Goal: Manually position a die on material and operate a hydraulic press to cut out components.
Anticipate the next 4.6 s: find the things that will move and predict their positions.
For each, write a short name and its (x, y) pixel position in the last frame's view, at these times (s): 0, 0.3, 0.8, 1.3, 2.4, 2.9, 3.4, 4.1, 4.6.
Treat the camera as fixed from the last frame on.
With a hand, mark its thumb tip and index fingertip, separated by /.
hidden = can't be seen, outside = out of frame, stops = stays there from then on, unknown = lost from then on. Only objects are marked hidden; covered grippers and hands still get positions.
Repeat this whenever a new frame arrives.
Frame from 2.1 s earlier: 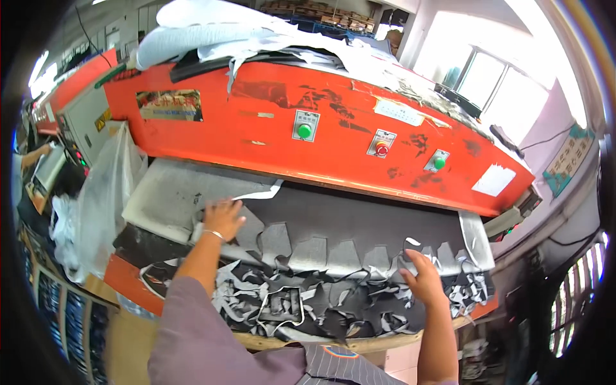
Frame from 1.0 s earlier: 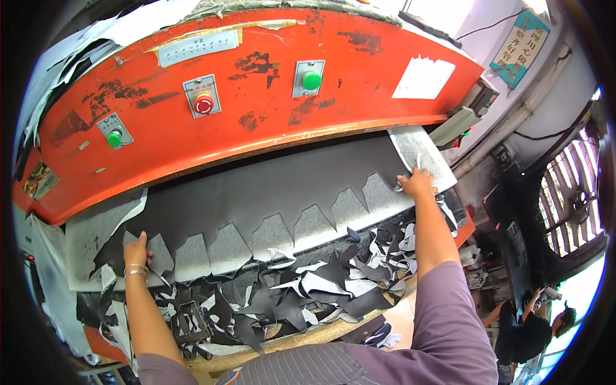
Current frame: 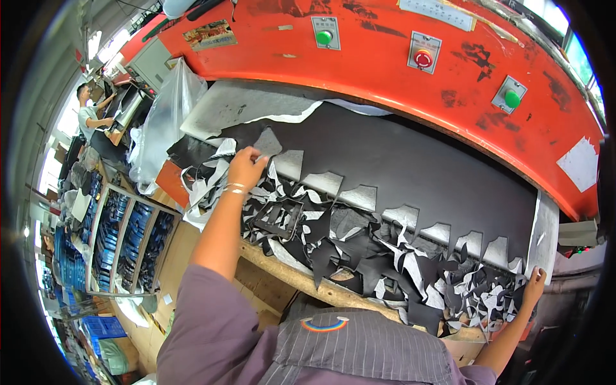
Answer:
metal cutting die: (278, 217) (278, 217) (277, 216) (293, 226) (294, 136) (333, 137) (330, 138) (323, 137) (321, 140)
large black leather sheet: (404, 168) (398, 167) (353, 144) (337, 133) (335, 128) stops
left hand: (265, 160)/(257, 156) (253, 163)/(248, 163) (282, 143)/(284, 140) (292, 158)/(296, 149) (290, 159)/(281, 133) (291, 157)/(281, 132) (292, 165)/(283, 138) (293, 177)/(285, 148) (291, 173)/(282, 142)
right hand: (536, 269)/(539, 270) (521, 220)/(524, 214) (297, 214)/(287, 204) (305, 217)/(296, 207) (309, 118)/(299, 107) (348, 139)/(351, 143) (341, 139)/(354, 140) (322, 161)/(336, 132) (322, 160)/(331, 141)

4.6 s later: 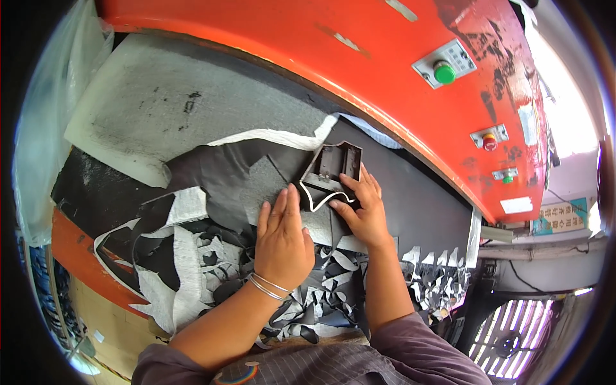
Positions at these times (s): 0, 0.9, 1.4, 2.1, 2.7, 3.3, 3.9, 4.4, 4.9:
metal cutting die: (330, 175) (323, 169) (328, 172) (321, 167) (326, 169) (318, 166) hidden hidden hidden
sliding press table with cutting board and wooden edge: (322, 250) (322, 250) (322, 250) (322, 250) (322, 250) (322, 250) (322, 250) (322, 250) (335, 279)
left hand: (302, 233)/(289, 187) (290, 224)/(280, 181) (296, 228)/(285, 185) (287, 225)/(279, 183) (298, 232)/(288, 190) (285, 227)/(282, 186) (395, 211)/(396, 193) (382, 287)/(360, 289) (310, 334)/(297, 329)
right hand: (332, 204)/(343, 178) (323, 196)/(340, 173) (327, 199)/(343, 177) (325, 204)/(345, 169) (330, 202)/(346, 176) (322, 200)/(337, 176) (516, 244)/(517, 231) (506, 260)/(511, 251) (333, 349)/(344, 332)

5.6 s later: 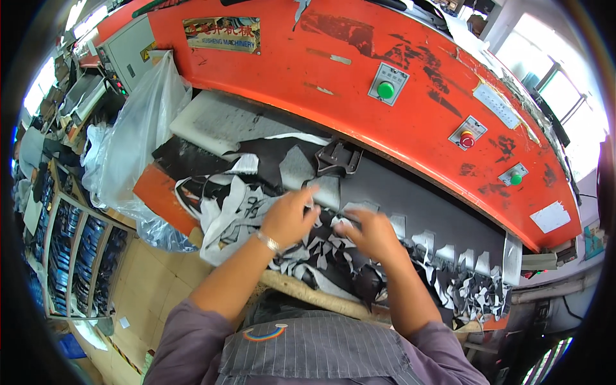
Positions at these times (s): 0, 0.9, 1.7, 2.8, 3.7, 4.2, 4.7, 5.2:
metal cutting die: (339, 157) (376, 231) (363, 202) (371, 211) (362, 203) (356, 206) (355, 220) (355, 233)
sliding press table with cutting board and wooden edge: (332, 221) (332, 221) (332, 221) (332, 221) (332, 221) (332, 221) (332, 221) (355, 273)
black cut leather piece: hidden (333, 182) (236, 166) (229, 180) stops
left hand: (316, 213)/(315, 190) (326, 182)/(314, 163) (232, 169)/(219, 158) (330, 209)/(338, 181) (321, 209)/(335, 186) (325, 195)/(329, 175) (360, 226)/(343, 233) (335, 318)/(326, 321)
right hand: (336, 228)/(348, 213) (381, 238)/(378, 214) (343, 214)/(363, 195) (375, 239)/(387, 224) (363, 231)/(375, 218) (443, 211)/(460, 200) (465, 233)/(475, 223) (346, 342)/(356, 327)

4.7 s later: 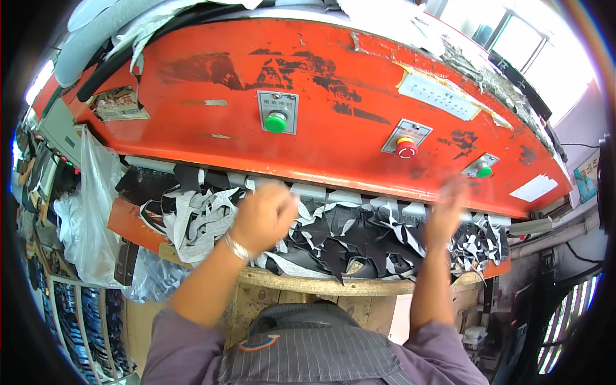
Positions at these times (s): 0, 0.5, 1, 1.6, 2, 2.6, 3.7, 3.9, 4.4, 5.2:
metal cutting die: (310, 179) (313, 190) (315, 201) (313, 232) (366, 171) (367, 173) (359, 181) stops
sliding press table with cutting board and wooden edge: (322, 231) (311, 237) (325, 262) (325, 262) (325, 262) (325, 262) (325, 262) (325, 262) (325, 262) (330, 236)
cut leather piece with grey backing: hidden hidden hidden (286, 232) (201, 214) (207, 298) stops
left hand: (297, 204)/(282, 213) (300, 276)/(293, 278) (280, 206)/(280, 201) (296, 233)/(291, 210) (182, 210)/(163, 201) (331, 224)/(330, 188) (328, 229)/(327, 191) (324, 227)/(317, 188) (335, 240)/(319, 244) (314, 318)/(310, 312)
right hand: (432, 193)/(448, 179) (317, 292)/(321, 281) (288, 227)/(310, 203) (312, 271)/(323, 228) (343, 209)/(360, 179) (372, 214)/(387, 193) (370, 215)/(384, 204) (372, 216)/(391, 194) (544, 224)/(556, 221) (329, 323)/(332, 312)

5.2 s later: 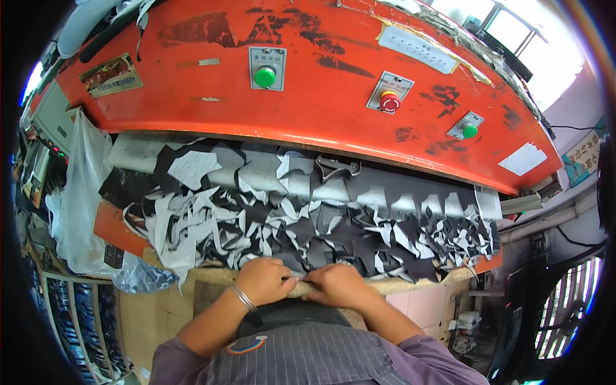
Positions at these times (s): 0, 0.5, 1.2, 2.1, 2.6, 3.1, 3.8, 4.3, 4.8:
metal cutting die: (337, 168) (370, 211) (391, 206) (371, 201) (370, 208) (373, 213) hidden hidden (363, 220)
sliding press table with cutting board and wooden edge: (313, 212) (322, 252) (322, 252) (322, 252) (322, 252) (322, 252) (322, 252) (319, 272) (386, 241)
cut leather piece with grey backing: hidden (335, 208) (343, 230) (251, 287) stops
left hand: (291, 276)/(286, 271) (309, 217)/(315, 186) (350, 260)/(352, 230) (321, 250)/(313, 220) (342, 245)/(342, 212) (343, 246)/(341, 214) (274, 192)/(266, 207) (359, 327)/(348, 321) (361, 249)/(353, 240)
right hand: (308, 287)/(313, 274) (354, 227)/(366, 197) (376, 233)/(390, 208) (381, 228)/(393, 202) (384, 236)/(390, 222) (379, 236)/(389, 222) (444, 189)/(453, 174) (369, 337)/(370, 321) (352, 244)/(365, 218)

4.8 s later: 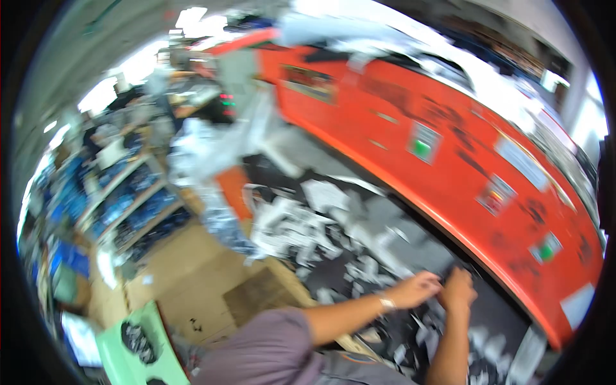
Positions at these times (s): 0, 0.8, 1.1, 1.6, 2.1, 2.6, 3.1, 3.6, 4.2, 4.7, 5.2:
metal cutting die: (452, 274) (493, 299) (507, 273) (503, 278) (501, 282) (500, 282) (500, 287) hidden hidden (507, 280) (510, 332)
sliding press table with cutting board and wooden edge: (371, 260) (371, 260) (371, 260) (371, 260) (371, 260) (371, 260) (371, 260) (371, 260) (434, 226) (414, 246) (414, 246)
cut leather piece with grey backing: hidden (416, 303) (408, 291) (396, 269) stops
left hand: (432, 288)/(433, 280) (412, 293)/(421, 273) (445, 268)/(451, 248) (470, 286)/(488, 259) (468, 287)/(486, 262) (468, 286)/(485, 259) (462, 263)/(471, 248) (424, 177)/(414, 188) (464, 306)/(457, 297) (491, 294)/(486, 289) (493, 339)/(493, 313)
right hand: (431, 283)/(454, 271) (485, 310)/(496, 292) (487, 282)/(499, 270) (492, 303)/(514, 289) (493, 309)/(510, 294) (493, 306)/(504, 298) (496, 310)/(519, 297) (540, 277)/(546, 277) (464, 317)/(475, 307) (489, 282)/(506, 274) (496, 352)/(502, 327)

